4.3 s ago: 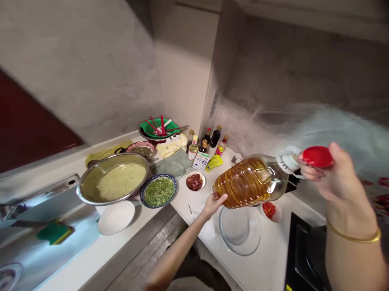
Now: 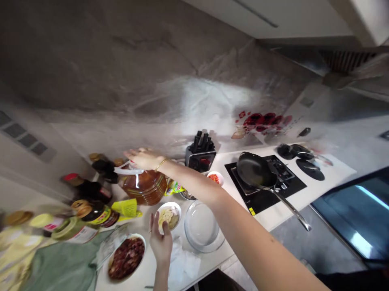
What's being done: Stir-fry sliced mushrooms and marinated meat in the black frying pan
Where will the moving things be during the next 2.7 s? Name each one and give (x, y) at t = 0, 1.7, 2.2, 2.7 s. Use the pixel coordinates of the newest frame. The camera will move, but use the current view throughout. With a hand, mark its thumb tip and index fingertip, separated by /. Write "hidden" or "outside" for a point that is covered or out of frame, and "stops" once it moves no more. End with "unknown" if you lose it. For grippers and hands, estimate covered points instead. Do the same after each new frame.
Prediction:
large cooking oil jug with red cap: (143, 184) (253, 192) stops
black frying pan: (254, 171) (269, 169) (270, 168) (267, 171)
left hand: (165, 220)/(158, 211) (315, 199)/(311, 205) (315, 196)/(313, 202) (309, 209)/(305, 215)

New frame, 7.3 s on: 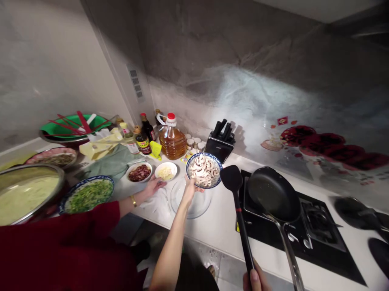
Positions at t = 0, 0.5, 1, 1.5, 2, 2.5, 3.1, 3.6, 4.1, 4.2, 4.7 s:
black spatula: hidden (304, 275) (325, 243) (326, 236) (329, 232) (339, 229) (338, 240) (331, 234) (334, 220) (330, 218) (324, 230)
blue-and-white patterned bowl: (204, 171) (251, 186) (280, 193) (278, 184) (287, 176) (286, 179) (288, 174) (289, 176) (283, 179) (282, 179) (289, 174)
sliced mushrooms: (204, 171) (259, 192) (293, 202) (309, 218) (320, 228) (322, 230) (330, 233) (323, 228) (324, 229) (324, 229) (321, 227)
left hand: (197, 178)/(194, 173) (246, 193)/(236, 185) (297, 195)/(282, 185) (289, 186)/(277, 173) (291, 182)/(285, 167) (297, 183)/(287, 172) (296, 180)/(286, 167) (297, 182)/(288, 168) (294, 181)/(282, 173) (293, 180)/(281, 172) (294, 181)/(286, 167)

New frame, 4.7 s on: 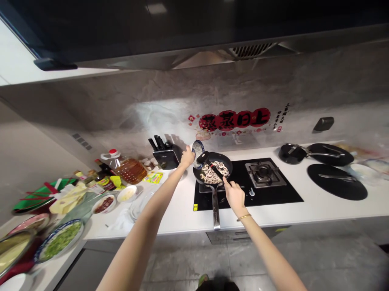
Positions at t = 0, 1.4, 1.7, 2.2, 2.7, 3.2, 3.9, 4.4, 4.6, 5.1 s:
black spatula: (218, 173) (215, 183) (218, 177) (223, 168) (226, 164) (218, 164) (217, 172) (230, 169) (225, 165) (226, 174)
blue-and-white patterned bowl: (198, 150) (178, 204) (177, 204) (180, 201) stops
sliced mushrooms: (213, 172) (204, 172) (203, 172) (201, 171) (211, 171) (211, 173) (207, 173) stops
left hand: (192, 153)/(188, 147) (173, 212)/(170, 212) (173, 212)/(171, 211) (173, 215)/(173, 213) (210, 222)/(212, 221) (209, 224)/(208, 223) (198, 225)/(200, 221) (198, 227)/(199, 224) (206, 218)/(208, 217) (216, 205)/(221, 210)
right hand: (230, 187)/(226, 177) (229, 182)/(227, 187) unknown

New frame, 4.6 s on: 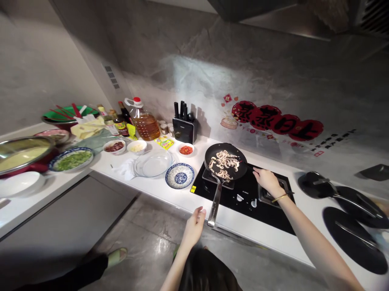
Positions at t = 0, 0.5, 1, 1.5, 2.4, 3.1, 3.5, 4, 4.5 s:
black spatula: (247, 167) (245, 178) (242, 174) (201, 167) (187, 154) (238, 180) (244, 182) (248, 173) (241, 177)
sliced mushrooms: (224, 164) (223, 165) (223, 167) (198, 164) (180, 151) (223, 165) (227, 165) (224, 165) (219, 163)
white and green salt bag: (112, 129) (112, 129) (112, 129) (112, 129) (165, 142) (189, 159) (188, 163) (164, 122) (173, 134)
left hand: (204, 209)/(204, 208) (218, 202)/(220, 208) (203, 190)/(204, 191) (128, 155)/(124, 154) (135, 140)/(141, 140) (183, 168)/(183, 170) (190, 167)/(188, 171) (148, 129)/(153, 138) (162, 138)/(165, 148)
right hand: (255, 172)/(253, 168) (256, 181)/(252, 177) (245, 179)/(245, 173) (209, 172)/(211, 167) (138, 141)/(144, 140) (242, 187)/(243, 183) (249, 188)/(247, 183) (252, 178)/(251, 174) (248, 184)/(245, 178)

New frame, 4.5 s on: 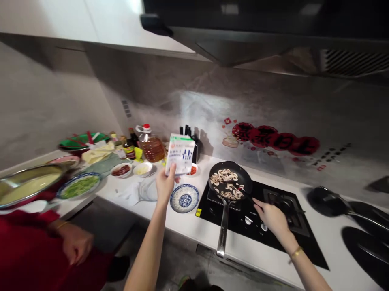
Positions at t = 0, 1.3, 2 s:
black spatula: (249, 197) (259, 195) hidden
white and green salt bag: (180, 155) (200, 190) (199, 186)
left hand: (175, 164)/(177, 172) (198, 195)/(197, 200) (191, 193)/(193, 198)
right hand: (257, 205)/(254, 199) (270, 198)/(266, 196) unknown

